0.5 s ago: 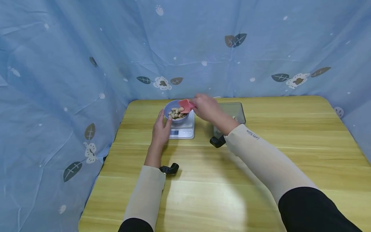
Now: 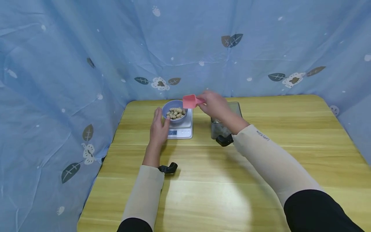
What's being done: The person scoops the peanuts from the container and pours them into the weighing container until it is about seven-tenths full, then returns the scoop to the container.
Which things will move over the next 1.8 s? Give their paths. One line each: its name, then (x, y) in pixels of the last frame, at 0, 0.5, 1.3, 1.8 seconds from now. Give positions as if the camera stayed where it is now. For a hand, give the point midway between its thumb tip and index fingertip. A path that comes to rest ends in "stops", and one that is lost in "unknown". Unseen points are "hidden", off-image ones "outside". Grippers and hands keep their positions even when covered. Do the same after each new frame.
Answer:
pink plastic scoop: (191, 101) (220, 100) (226, 114) (222, 116)
left hand: (163, 112) (177, 107) (214, 113) (213, 113)
right hand: (195, 103) (227, 102) (233, 113) (227, 116)

